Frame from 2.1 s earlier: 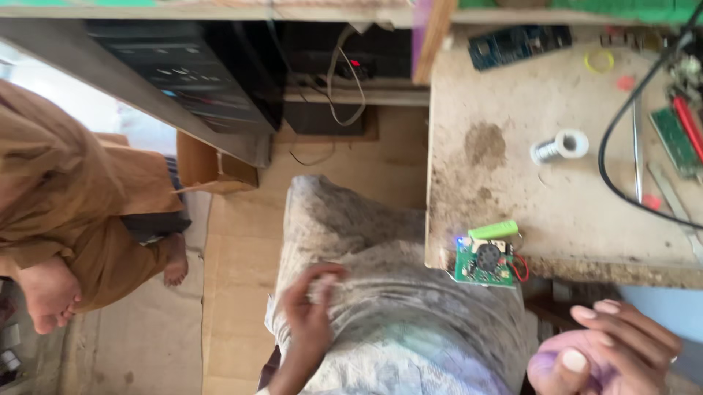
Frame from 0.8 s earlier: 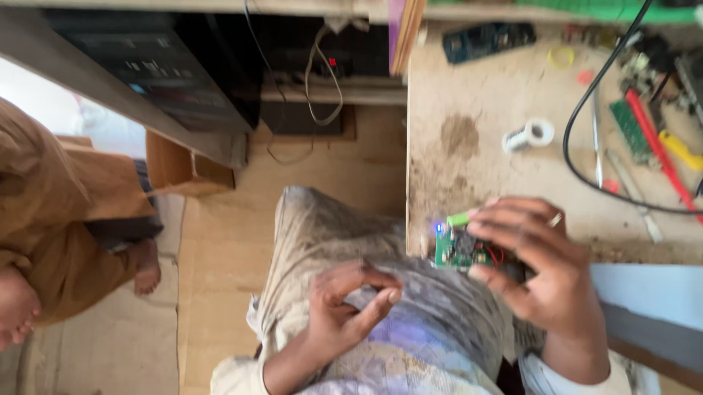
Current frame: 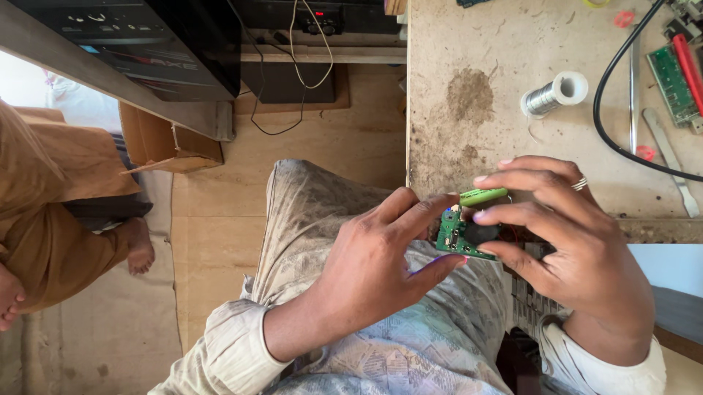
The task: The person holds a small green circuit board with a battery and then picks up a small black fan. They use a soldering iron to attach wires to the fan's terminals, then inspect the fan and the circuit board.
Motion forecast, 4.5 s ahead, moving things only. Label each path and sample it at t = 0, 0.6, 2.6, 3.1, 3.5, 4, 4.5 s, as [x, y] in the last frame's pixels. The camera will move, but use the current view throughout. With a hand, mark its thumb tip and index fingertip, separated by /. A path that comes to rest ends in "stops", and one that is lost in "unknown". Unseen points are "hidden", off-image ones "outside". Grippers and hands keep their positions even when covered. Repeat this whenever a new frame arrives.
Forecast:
green circuit board with battery: [470, 230] [463, 240] [474, 208] stops
small square black fan or speaker with wires: hidden hidden hidden hidden hidden [306, 288] [343, 285]
left hand: [461, 263]/[453, 194] [452, 280]/[441, 214] unknown
right hand: [478, 251]/[481, 216] [484, 261]/[509, 229] unknown

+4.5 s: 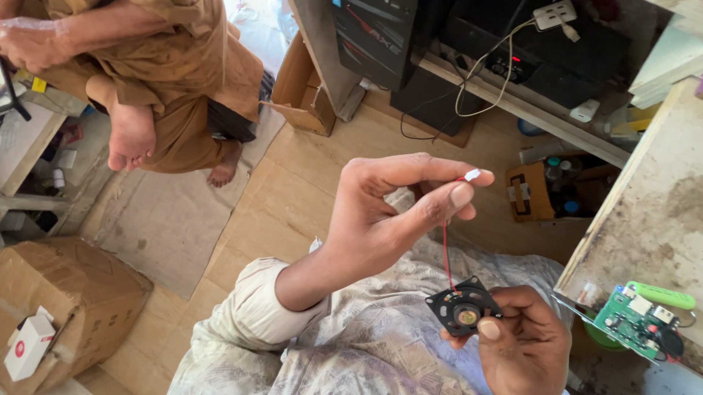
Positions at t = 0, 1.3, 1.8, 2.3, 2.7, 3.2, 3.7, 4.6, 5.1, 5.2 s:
small square black fan or speaker with wires: [465, 308] [461, 301] [463, 300] [462, 278] [447, 256] [475, 254] [480, 255] [477, 249] stops
left hand: [468, 194]/[478, 183] [442, 168]/[470, 195] [451, 176]/[474, 212] [490, 237]/[512, 231] [503, 252]/[509, 246] [459, 216]/[475, 203] [462, 235]/[465, 228] [455, 220]/[458, 224] [450, 217]/[455, 221] [447, 216]/[453, 220]
right hand: [490, 323]/[486, 302] [493, 317]/[490, 300] [490, 316]/[491, 302] [484, 283]/[477, 264] [488, 279]/[481, 275] [501, 276]/[500, 260] [499, 274]/[507, 261] [501, 272]/[504, 258] [502, 270]/[502, 253] [501, 269]/[499, 253]

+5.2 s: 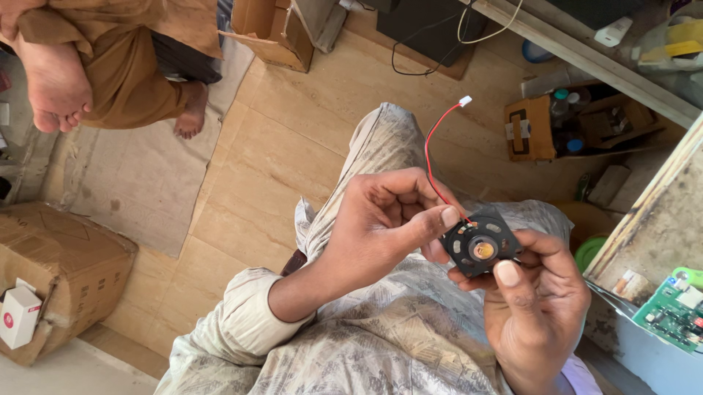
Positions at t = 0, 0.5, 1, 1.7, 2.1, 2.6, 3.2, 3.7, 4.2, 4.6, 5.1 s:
small square black fan or speaker with wires: [480, 242] [486, 249] [501, 265] [516, 275] [525, 284] outside [700, 201] [698, 196] [690, 190] [695, 196] outside
left hand: [447, 211]/[454, 214] [455, 218]/[458, 223] [460, 225]/[465, 227] [467, 217]/[471, 231] [470, 219]/[476, 235] [520, 194]/[534, 128] [639, 191]/[678, 170] [639, 173]/[646, 164] [631, 166]/[634, 161] [630, 175]/[639, 166] [627, 199]/[642, 189]
right hand: [508, 265]/[505, 242] [473, 282]/[533, 222] [484, 293]/[546, 242] [501, 304]/[568, 249] [511, 319]/[577, 263] [686, 312]/outside [664, 252]/outside outside unknown

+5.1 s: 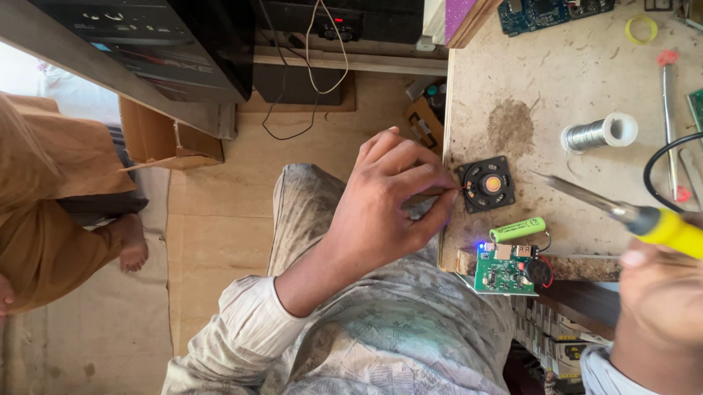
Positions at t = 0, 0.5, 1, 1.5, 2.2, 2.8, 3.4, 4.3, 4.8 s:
yellow and blue soldering iron: [657, 225] [613, 240] [568, 252] [564, 250] [564, 247] [564, 243] [559, 250] stops
right hand: outside/[676, 243] [643, 262]/[648, 249] [572, 263]/[586, 241] [568, 258]/[581, 239] [575, 253]/[586, 235] [579, 248]/[586, 232] [573, 262]/[580, 238] [563, 254]/[571, 231] [564, 255]/[571, 235]

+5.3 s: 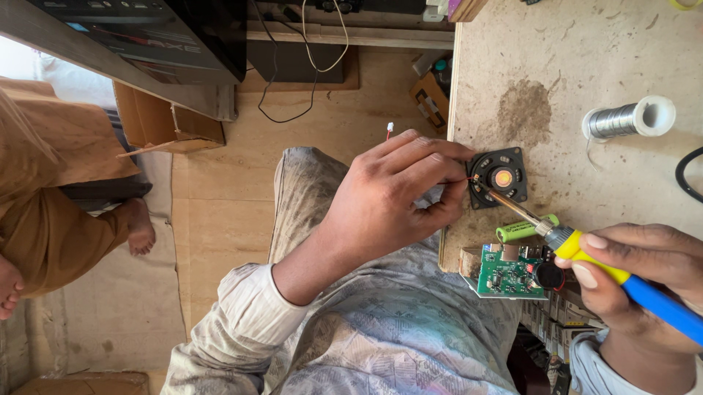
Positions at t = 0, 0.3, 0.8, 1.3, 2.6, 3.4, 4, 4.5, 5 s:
yellow and blue soldering iron: [577, 246] [589, 250] [593, 252] [586, 254] [580, 252] [581, 245] [591, 236] [591, 229] [589, 235]
left hand: [457, 184]/[450, 182] [457, 183]/[456, 169] [458, 191]/[458, 170] [454, 189]/[463, 167] [442, 195]/[486, 154] stops
right hand: [587, 256]/[597, 230] [609, 269]/[617, 245] [614, 265]/[622, 239] [604, 267]/[615, 245] [592, 263]/[601, 236] [601, 258]/[611, 236] [617, 242]/[611, 228] [617, 237]/[606, 223] [620, 248]/[614, 233]

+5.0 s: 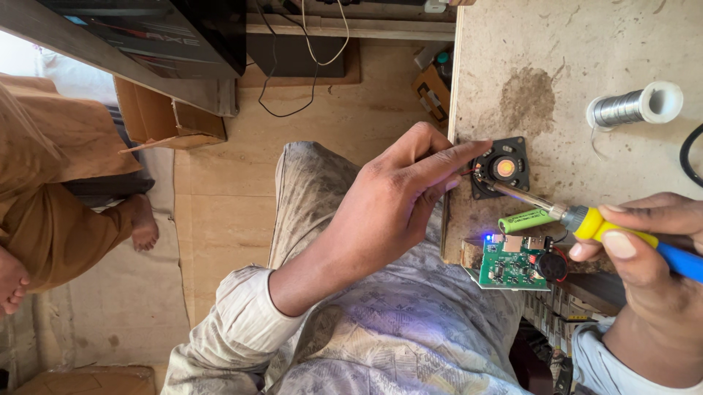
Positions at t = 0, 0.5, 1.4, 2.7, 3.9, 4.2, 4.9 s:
small square black fan or speaker with wires: [500, 168] [500, 168] [502, 179] [497, 179] [497, 181] [492, 186] [490, 185]
yellow and blue soldering iron: [594, 226] [596, 233] [598, 236] [585, 252] [579, 249] [582, 249] [647, 239]
left hand: [442, 187]/[489, 140] [450, 184]/[489, 143] [445, 189]/[493, 154] [457, 181]/[486, 137] [455, 185]/[479, 149] [455, 184]/[478, 151] [453, 181]/[469, 142]
right hand: [625, 238]/[620, 224] [624, 254]/[627, 233] [624, 254]/[630, 231] [599, 252]/[610, 231] [593, 255]/[602, 229] [602, 256]/[608, 237] [675, 275]/[673, 248]

